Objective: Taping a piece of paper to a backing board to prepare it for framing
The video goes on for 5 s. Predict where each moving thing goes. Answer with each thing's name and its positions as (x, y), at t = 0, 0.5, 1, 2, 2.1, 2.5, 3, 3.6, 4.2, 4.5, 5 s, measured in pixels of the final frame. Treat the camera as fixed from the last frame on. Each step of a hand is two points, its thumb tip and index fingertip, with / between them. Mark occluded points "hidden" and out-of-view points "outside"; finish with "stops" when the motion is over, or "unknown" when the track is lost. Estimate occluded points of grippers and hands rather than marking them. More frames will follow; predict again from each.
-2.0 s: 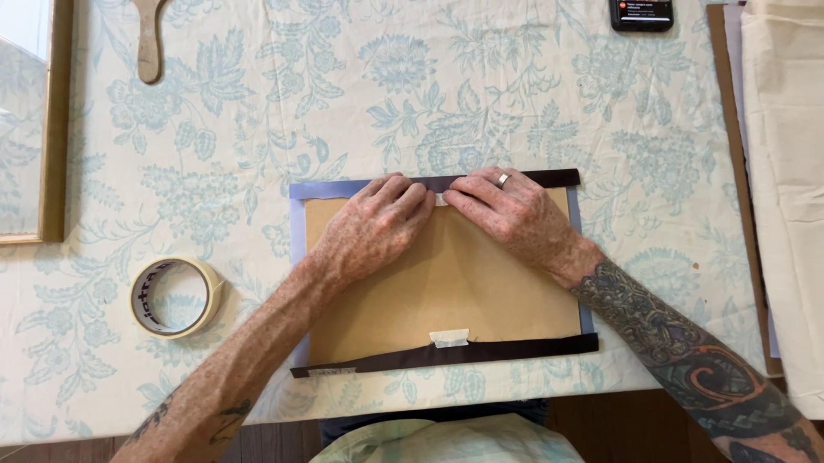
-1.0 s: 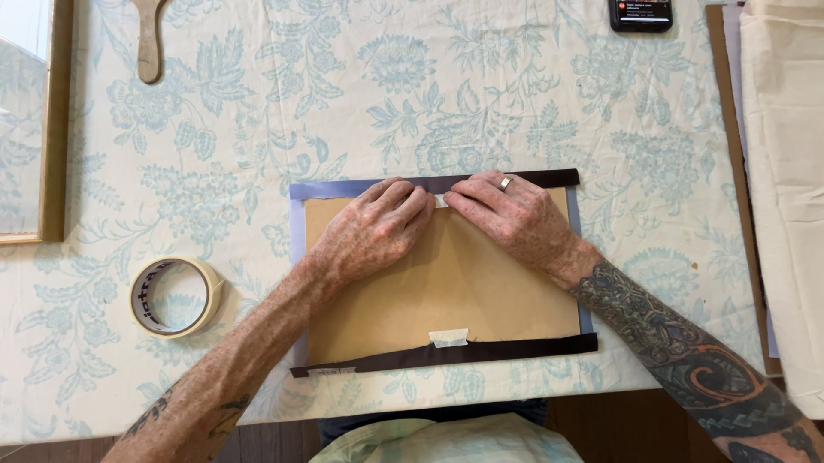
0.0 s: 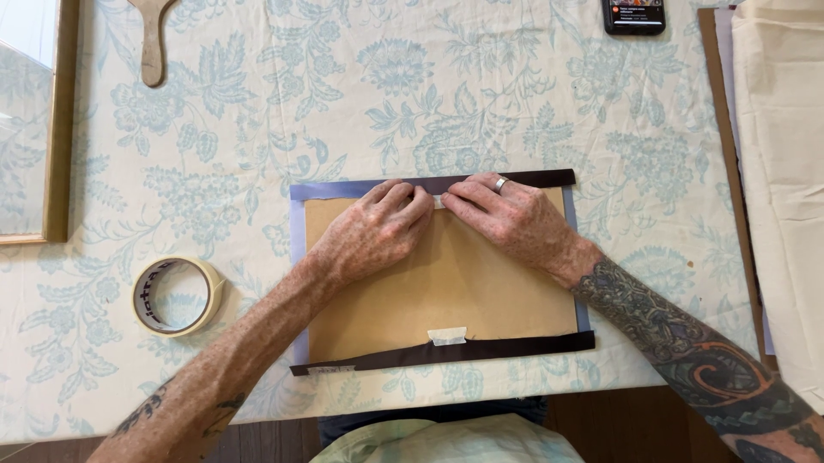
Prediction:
left hand: (424, 212)/(422, 208) (428, 211)/(424, 206) (429, 213)/(422, 209) (406, 220)/(411, 212) (404, 222)/(410, 212) (417, 226)/(420, 213) (425, 237)/(423, 207) (433, 244)/(427, 207) (434, 251)/(423, 208) (411, 263)/(403, 235) (405, 289)/(404, 271)
right hand: (458, 202)/(451, 200) (457, 205)/(450, 200) (458, 205)/(450, 200) (462, 218)/(453, 207) (464, 218)/(455, 207) (464, 217)/(453, 204) (472, 223)/(453, 206) (480, 226)/(459, 210) (472, 223)/(452, 202) (448, 207)/(460, 211) (460, 278)/(473, 287)

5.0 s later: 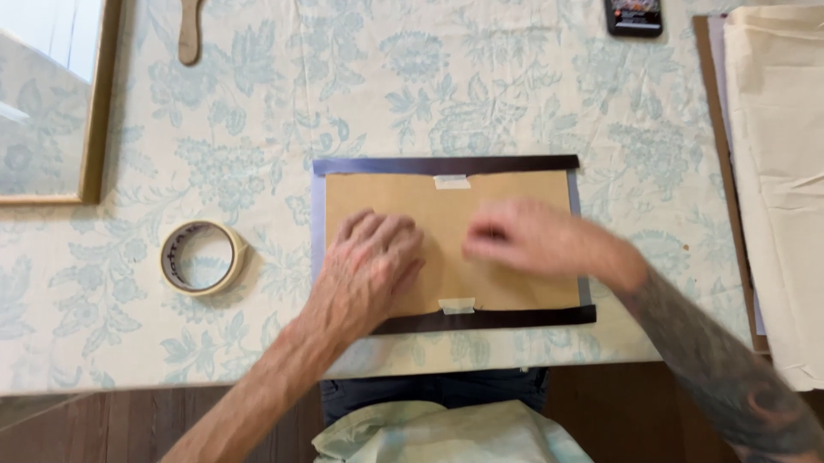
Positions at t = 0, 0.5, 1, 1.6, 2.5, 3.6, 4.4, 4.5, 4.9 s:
brown backing board wrapped in dark print: (449, 243) (449, 243) (449, 243) (449, 243) (449, 243) (448, 202) (449, 212) stops
left hand: (416, 263)/(417, 246) (451, 355)/(444, 313) (439, 346)/(433, 320) (444, 347)/(445, 316) (478, 391)/(459, 341) (374, 226)/(355, 203) (391, 222)/(363, 187) (387, 223)/(366, 190) (361, 241)/(358, 200)
right hand: (469, 251)/(481, 261) (485, 304)/(495, 311) (443, 315)/(457, 320) (457, 305)/(464, 313) (450, 174)/(443, 161) (533, 176)/(533, 157) (525, 217)/(537, 189) (524, 217)/(537, 187) (523, 219)/(542, 181)

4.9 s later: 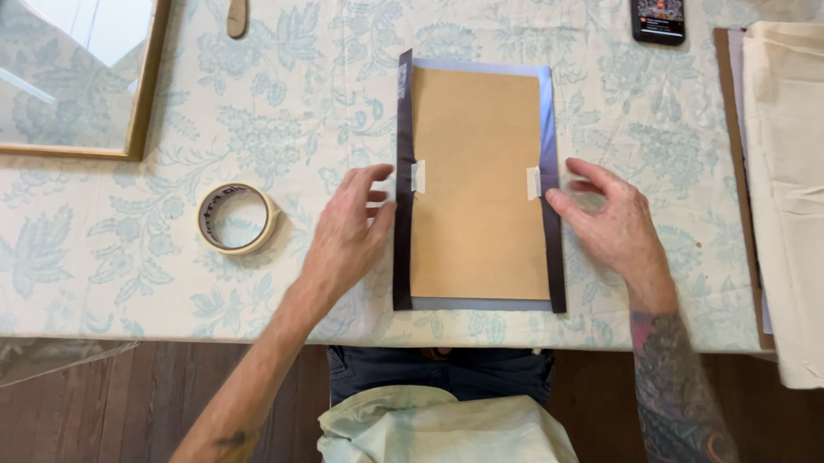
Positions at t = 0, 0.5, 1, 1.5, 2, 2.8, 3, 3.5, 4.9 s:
roll of masking tape: (238, 219) (243, 226) (281, 248) (291, 250) (311, 253) (292, 263) (297, 262) (277, 263) (266, 238)
short strip of masking tape: hidden hidden hidden (347, 247) (360, 242) (352, 250) (356, 251) hidden (490, 333)
left hand: (391, 207)/(390, 168) (268, 260)/(263, 221) (305, 269)/(300, 221) (323, 256)/(335, 230) (344, 250)/(354, 243) (334, 256)/(344, 246) (344, 256)/(352, 248) (324, 254)/(328, 240) (480, 331)/(482, 334)
right hand: (547, 198)/(568, 164) (296, 247)/(279, 197) (308, 242)/(301, 228) (365, 246)/(363, 229) (354, 247)/(354, 230) (348, 251)/(350, 235) (353, 256)/(358, 237) (343, 335)/(339, 336) (496, 340)/(497, 337)

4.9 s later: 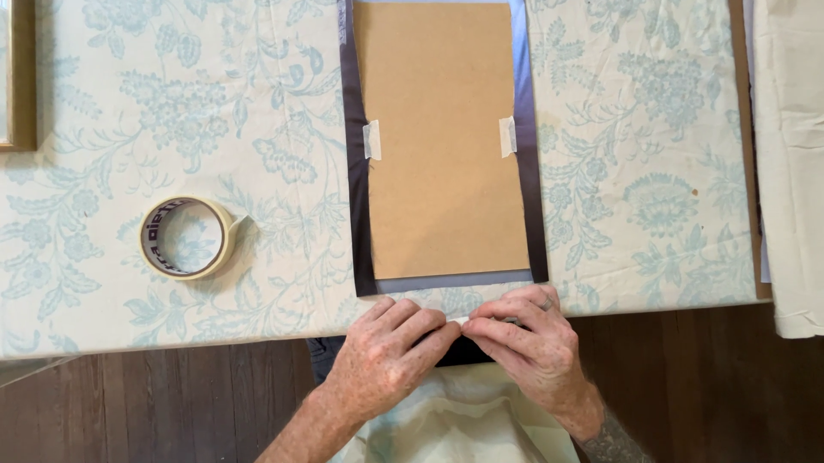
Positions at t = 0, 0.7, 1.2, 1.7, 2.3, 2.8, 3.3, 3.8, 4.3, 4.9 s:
short strip of masking tape: (460, 322) (441, 315) (444, 302) (446, 298) (443, 291) (445, 290) (451, 290) (457, 290) stops
left hand: (447, 322)/(451, 324) (425, 300)/(415, 301) (420, 282)/(421, 286) (431, 273)/(419, 284) (427, 273)/(419, 280) (429, 274)/(417, 283) (440, 300)/(447, 279) (448, 304)/(447, 282) (447, 303)/(447, 282) (450, 297)/(448, 286)
right hand: (468, 327)/(468, 324) (468, 321)/(454, 313) (467, 313)/(458, 307) (467, 307)/(458, 304) (470, 295)/(458, 295) (474, 291)/(458, 292) (472, 290)/(460, 291) (479, 306)/(466, 294) (487, 290)/(472, 279) (467, 289)/(465, 280)

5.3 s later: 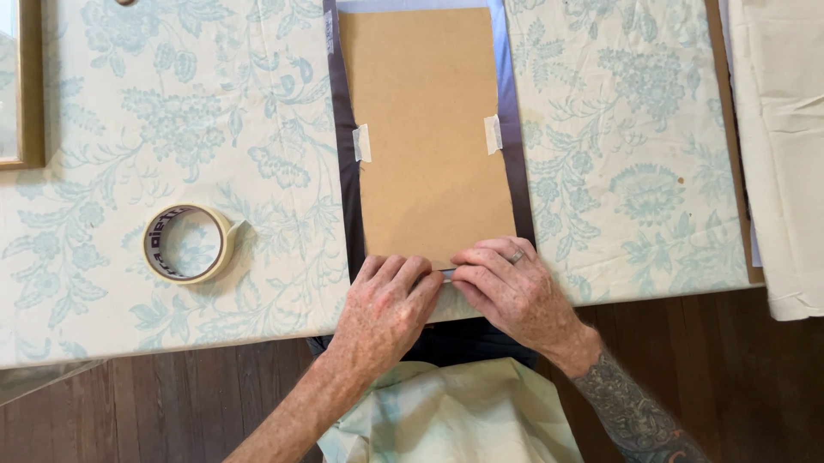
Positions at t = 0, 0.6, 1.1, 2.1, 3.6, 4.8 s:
short strip of masking tape: (447, 279) (446, 269) (445, 262) stops
left hand: (436, 283)/(436, 283) (434, 271)/(428, 274) (431, 260)/(424, 262) (435, 263)/(425, 264) (430, 256)/(415, 262) (438, 258)/(423, 250)
right hand: (453, 275)/(452, 271) (454, 272)/(456, 268) (449, 268)/(463, 263) (443, 270)/(460, 261) (450, 262)/(464, 258) (446, 266)/(472, 255)

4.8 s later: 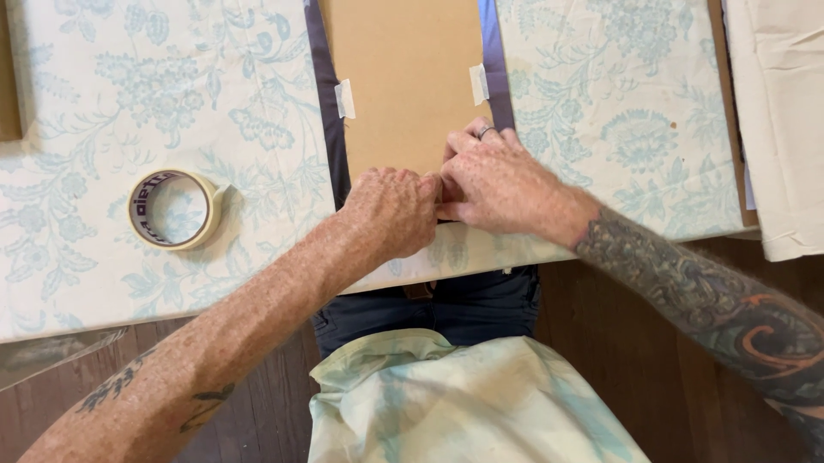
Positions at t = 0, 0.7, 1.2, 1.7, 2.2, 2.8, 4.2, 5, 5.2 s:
left hand: (431, 212)/(417, 207) (423, 219)/(398, 224) (433, 208)/(393, 212) (435, 222)/(398, 215) (429, 216)/(398, 217) (422, 209)/(396, 215) (476, 269)/(459, 238) (471, 275)/(440, 239) (465, 268)/(436, 235)
right hand: (439, 217)/(465, 204) (445, 211)/(454, 193) (452, 210)/(454, 194) (449, 213)/(453, 186) (455, 210)/(457, 187) (460, 190)/(457, 177) outside outside outside

